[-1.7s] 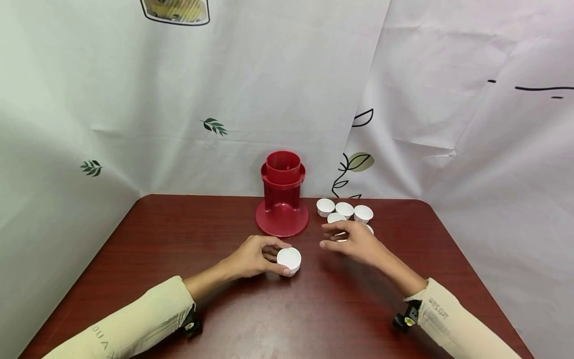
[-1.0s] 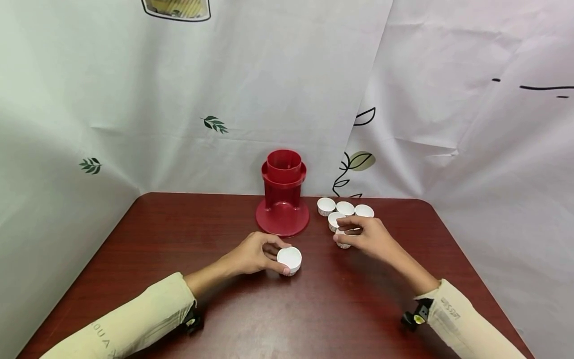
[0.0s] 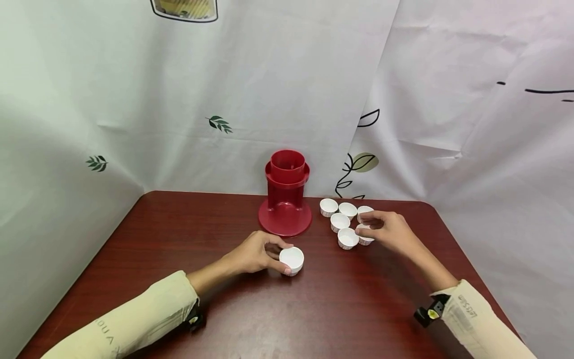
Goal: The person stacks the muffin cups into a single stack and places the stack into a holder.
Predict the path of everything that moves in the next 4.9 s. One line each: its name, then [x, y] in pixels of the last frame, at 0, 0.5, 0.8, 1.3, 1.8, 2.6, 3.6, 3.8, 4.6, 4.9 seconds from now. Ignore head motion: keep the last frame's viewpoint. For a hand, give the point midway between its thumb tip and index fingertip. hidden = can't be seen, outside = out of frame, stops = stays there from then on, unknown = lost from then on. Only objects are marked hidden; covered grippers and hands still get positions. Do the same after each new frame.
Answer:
white paper muffin cup: [365, 235] [365, 235] [365, 235] [366, 234] [366, 233] [367, 233] [368, 228] [367, 226] [359, 221] [354, 220]

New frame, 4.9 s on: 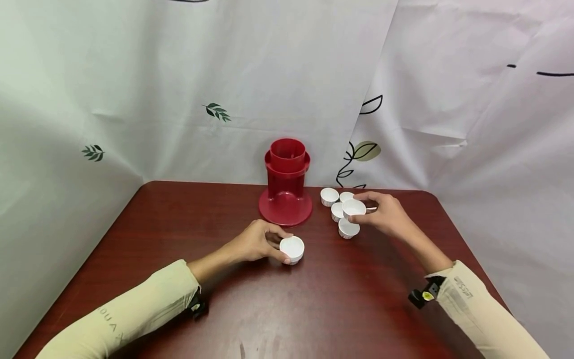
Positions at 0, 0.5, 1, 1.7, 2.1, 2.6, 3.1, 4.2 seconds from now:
white paper muffin cup: [354, 209] [342, 211] [331, 214] [320, 220] [311, 224] [296, 236] [293, 242] [292, 246]
right hand: [349, 210] [336, 212] [326, 215] [313, 222] [303, 226] [290, 238] [286, 245] [288, 249]

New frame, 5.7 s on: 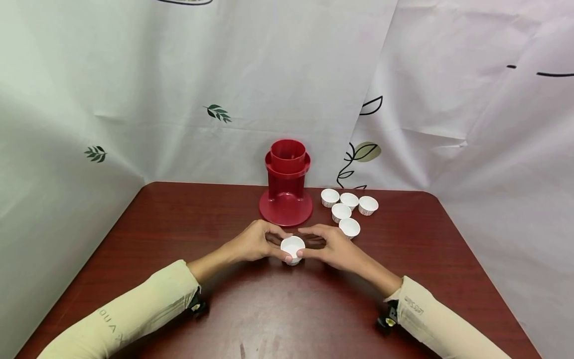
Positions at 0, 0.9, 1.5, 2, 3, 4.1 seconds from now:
right hand: [293, 244] [327, 222] [344, 220] [345, 224] [342, 231] [338, 222]

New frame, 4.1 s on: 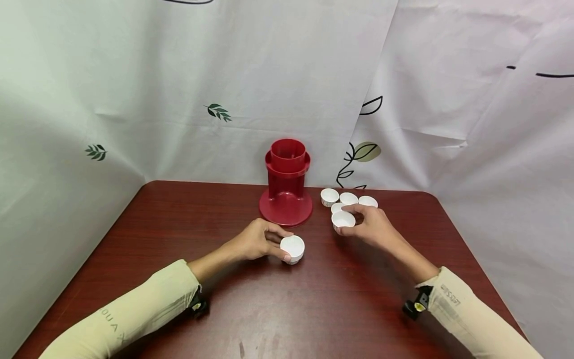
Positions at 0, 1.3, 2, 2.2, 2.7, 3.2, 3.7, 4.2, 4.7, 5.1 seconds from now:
white paper muffin cup: [343, 221] [314, 222] [297, 236] [295, 240] [293, 245] stops
right hand: [338, 222] [305, 225] [289, 238] [287, 242] [284, 247] [286, 248] [286, 249] [286, 251] [284, 249] [290, 245]

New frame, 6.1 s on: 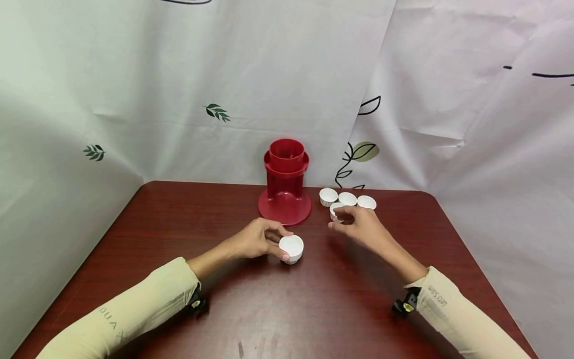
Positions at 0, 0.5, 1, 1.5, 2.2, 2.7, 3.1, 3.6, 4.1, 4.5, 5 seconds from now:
white paper muffin cup: [337, 211] [337, 211] [340, 212] [338, 212] [336, 214] [332, 213] [324, 211] [315, 216] [300, 226] [297, 232] [294, 237]
left hand: [286, 252] [285, 252] [284, 251] [284, 251] [286, 251] [286, 246] [288, 242] stops
right hand: [328, 220] [341, 216] [341, 217] [336, 217] [333, 216] [328, 213] [320, 211] [310, 216] [296, 227] [291, 233] [290, 238]

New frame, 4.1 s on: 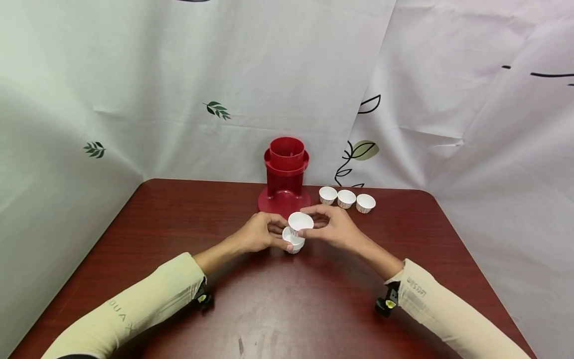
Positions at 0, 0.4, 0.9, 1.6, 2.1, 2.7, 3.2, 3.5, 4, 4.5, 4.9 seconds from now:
white paper muffin cup: [300, 223] [297, 229] [294, 234] [293, 237] [293, 237] [293, 237] stops
right hand: [296, 225] [291, 230] [290, 236] [290, 239] [289, 240] [289, 240] [294, 235] [306, 226] [331, 205] [350, 193] [358, 195]

